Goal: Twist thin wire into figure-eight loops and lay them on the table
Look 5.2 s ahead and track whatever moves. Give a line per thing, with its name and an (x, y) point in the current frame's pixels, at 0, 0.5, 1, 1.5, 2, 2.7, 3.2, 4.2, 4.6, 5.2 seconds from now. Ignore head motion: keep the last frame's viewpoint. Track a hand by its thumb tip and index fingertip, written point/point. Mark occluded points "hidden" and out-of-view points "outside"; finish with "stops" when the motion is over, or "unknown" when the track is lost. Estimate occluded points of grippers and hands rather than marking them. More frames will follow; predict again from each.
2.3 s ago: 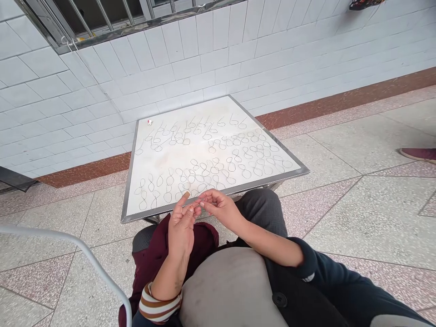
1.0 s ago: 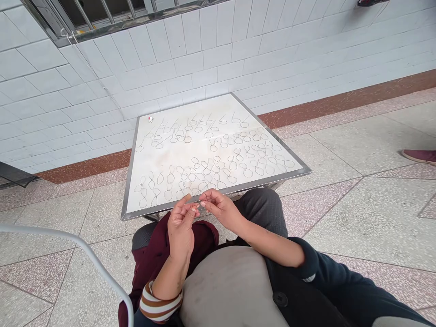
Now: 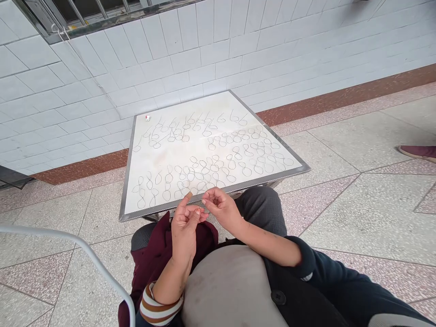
thin wire loop: (201, 206) (201, 206) (201, 206) (201, 205) (200, 204) (200, 207) (201, 206) (195, 210) stops
left hand: (199, 209)/(191, 195) (199, 208)/(189, 193) (195, 207)/(191, 195) (196, 208)/(191, 196) (197, 207)/(194, 194) (199, 207)/(193, 195) (200, 207)/(194, 196) (192, 206)/(184, 196) stops
right hand: (203, 202)/(204, 200) (201, 203)/(202, 201) (202, 200)/(203, 198) (202, 200)/(202, 199) (202, 200)/(201, 199) (200, 205)/(198, 203) (202, 204)/(195, 203) (198, 210)/(198, 210) (201, 212)/(192, 213) (194, 218)/(195, 212)

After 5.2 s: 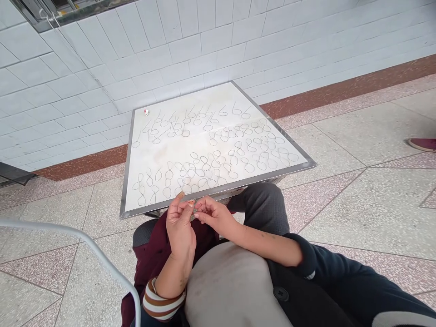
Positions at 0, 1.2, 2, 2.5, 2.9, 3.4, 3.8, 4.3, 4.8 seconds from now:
thin wire loop: (194, 210) (197, 209) (209, 213) (215, 215) (218, 216) (217, 217) (218, 215) (218, 210) (215, 214)
left hand: (191, 203)/(182, 194) (192, 205)/(179, 194) (208, 212)/(197, 196) (214, 213)/(204, 199) (217, 213)/(207, 199) (218, 218)/(209, 202) (216, 218)/(207, 202) (217, 221)/(212, 204) (213, 218)/(216, 207)
right hand: (195, 215)/(196, 210) (200, 209)/(200, 212) (210, 211)/(210, 212) (217, 212)/(217, 214) (219, 214)/(219, 213) (220, 214)/(219, 212) (221, 210)/(218, 209) (221, 204)/(214, 202) (216, 204)/(211, 206)

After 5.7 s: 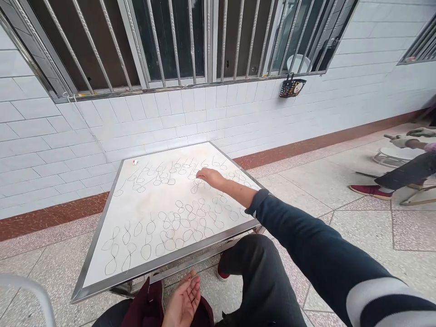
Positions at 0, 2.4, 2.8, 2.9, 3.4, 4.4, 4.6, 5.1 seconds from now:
thin wire loop: (196, 185) (190, 193) stops
thin wire loop: (170, 179) (170, 179) (170, 179) (170, 179) (175, 182) (201, 238) (201, 246) (197, 252)
right hand: (199, 177)/(196, 180) (186, 222)/(184, 226) (181, 195)/(179, 197) (177, 187)/(174, 188) (176, 185)/(176, 186) (207, 241)/(201, 234) (207, 247)/(198, 242) (203, 259)/(198, 249)

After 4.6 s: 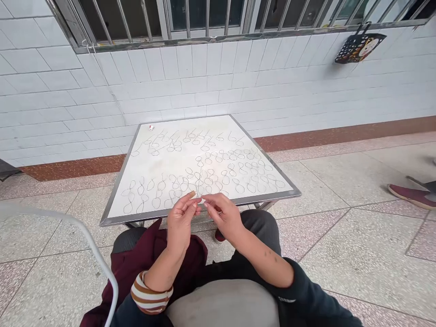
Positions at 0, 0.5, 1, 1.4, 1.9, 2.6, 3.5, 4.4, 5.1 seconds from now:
thin wire loop: (202, 202) (196, 207) (196, 206) (201, 203) (203, 203) (197, 205) (201, 201) (199, 209) (199, 210)
left hand: (197, 203)/(194, 193) (193, 206)/(189, 194) (193, 205)/(187, 193) (195, 206)/(188, 192) (200, 208)/(190, 193) (192, 207)/(184, 195) (194, 206)/(187, 194) (200, 212)/(190, 193) (200, 214)/(194, 196)
right hand: (207, 204)/(200, 198) (203, 212)/(199, 205) (201, 212)/(197, 206) (210, 200)/(206, 197) (213, 198)/(209, 198) (207, 202)/(203, 201) (211, 198)/(207, 194) (209, 211)/(196, 212) (202, 209)/(195, 208)

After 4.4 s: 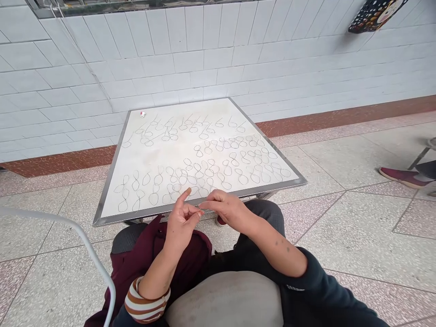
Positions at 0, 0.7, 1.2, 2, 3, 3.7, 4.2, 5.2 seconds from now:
left hand: (203, 211)/(190, 189) (203, 213)/(195, 192) (202, 212)/(193, 192) (205, 214)/(198, 194) stops
right hand: (212, 209)/(198, 211) (205, 207)/(196, 206) (210, 207)/(196, 202) (210, 209)/(197, 207) (210, 210)/(199, 210) (207, 210)/(203, 214) (207, 207)/(201, 209) (206, 207)/(202, 209)

